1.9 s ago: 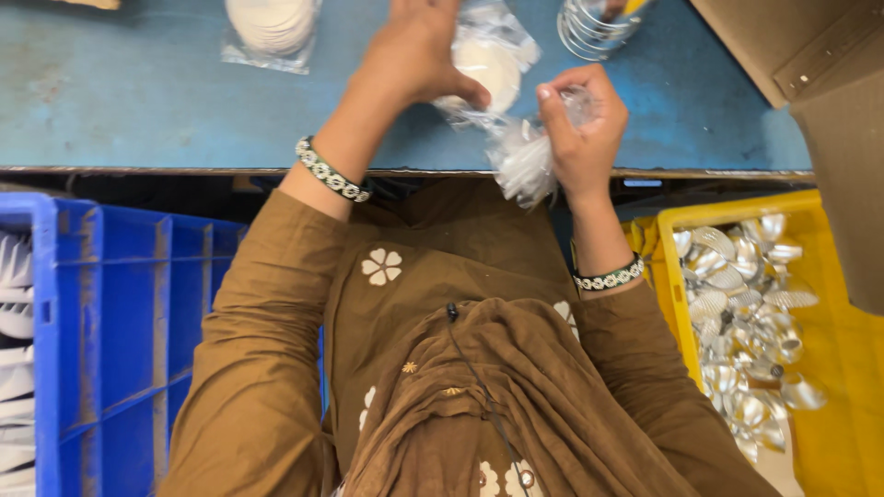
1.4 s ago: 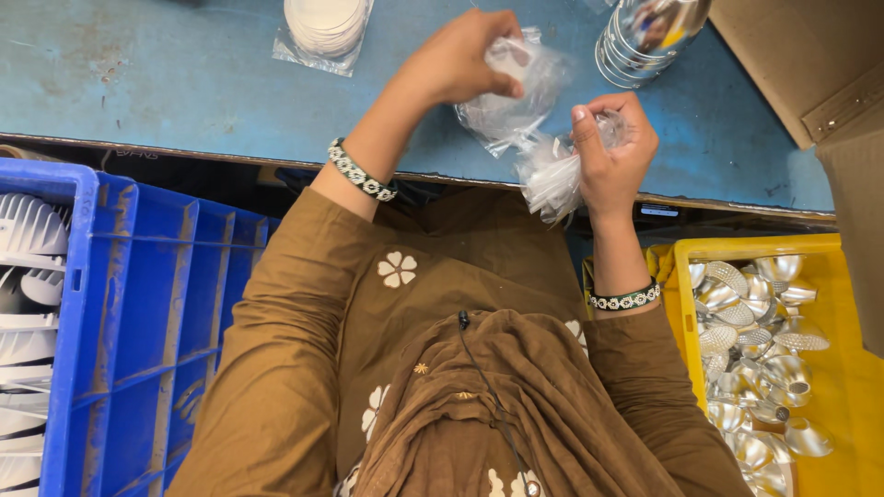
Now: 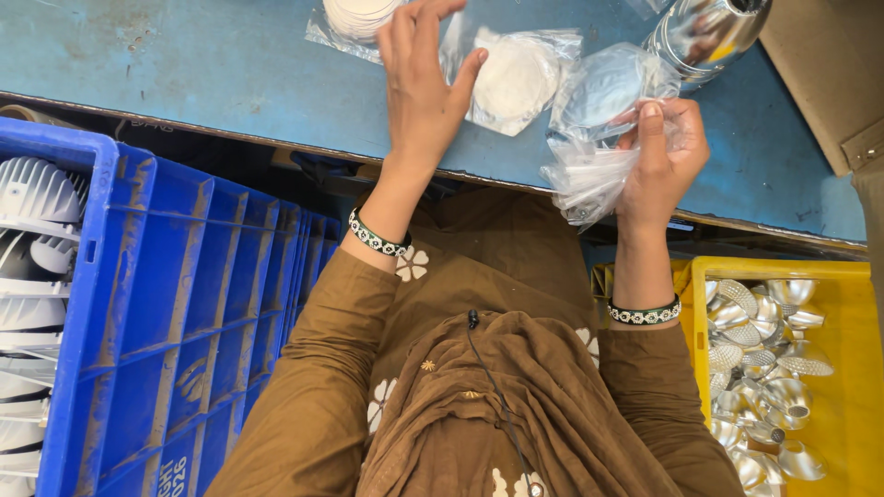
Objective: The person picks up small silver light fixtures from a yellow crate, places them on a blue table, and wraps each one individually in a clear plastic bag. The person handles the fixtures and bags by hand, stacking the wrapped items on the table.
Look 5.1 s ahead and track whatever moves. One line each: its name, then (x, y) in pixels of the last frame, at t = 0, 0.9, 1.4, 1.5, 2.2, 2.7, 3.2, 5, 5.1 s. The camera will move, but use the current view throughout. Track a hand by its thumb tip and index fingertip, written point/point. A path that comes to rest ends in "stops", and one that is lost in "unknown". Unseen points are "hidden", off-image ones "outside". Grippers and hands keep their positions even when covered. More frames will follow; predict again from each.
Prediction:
bunch of crumpled clear plastic bags: (591, 179) (579, 195) (585, 197) (584, 195) (595, 196) (603, 204) (599, 191) (581, 164) (582, 167)
clear plastic bag: (608, 88) (592, 78) (596, 99) (595, 99) (594, 108) (600, 125) (604, 110) (590, 67) (594, 72)
left hand: (485, 53)/(461, 6) (583, 99)/(564, 29) (565, 124)/(570, 97) (553, 108)/(556, 98) (538, 91)/(518, 109) (553, 104)/(535, 102) (561, 115)/(566, 101) (479, 17)/outside (542, 70)/(521, 7)
right hand: (650, 104)/(646, 111) (603, 127)/(608, 122) (627, 120)/(636, 121) (627, 122)/(636, 121) (634, 127)/(629, 129) (643, 141)/(636, 140) (645, 120)/(649, 123) (601, 125)/(633, 102) (592, 128)/(620, 107)

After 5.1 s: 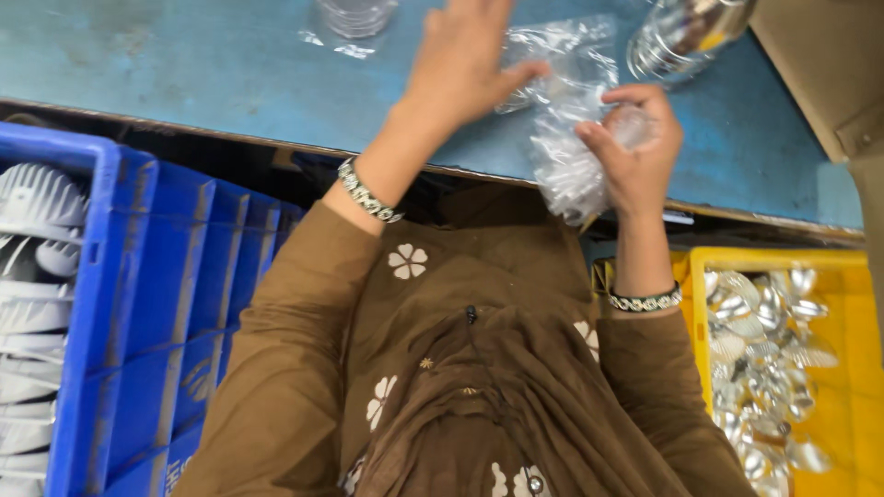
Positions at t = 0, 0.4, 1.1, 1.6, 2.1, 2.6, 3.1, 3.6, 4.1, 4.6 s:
bunch of crumpled clear plastic bags: (573, 163) (581, 170) (580, 179) (587, 188) (589, 192) (590, 189) (572, 176) (580, 168) stops
clear plastic bag: (580, 69) (585, 99) hidden hidden hidden hidden hidden hidden hidden hidden
clear plastic bag: (522, 62) (503, 78) (591, 85) (582, 100) (586, 120) (584, 109) (569, 93) (643, 131) (631, 128) (628, 134)
left hand: (530, 69)/(506, 9) (586, 59)/(575, 51) (567, 64)/(559, 67) (530, 102)/(514, 109) (525, 118)/(510, 120) (534, 109)/(509, 106) (516, 110)/(514, 97) outside outside outside
right hand: (581, 124)/(608, 102) (599, 121)/(608, 116) (609, 109)/(605, 105) (628, 112)/(620, 108) (628, 118)/(614, 125) (640, 111)/(630, 119) (625, 107)/(618, 116) (653, 109)/(665, 116) (638, 101)/(646, 112) (657, 96)/(636, 119)

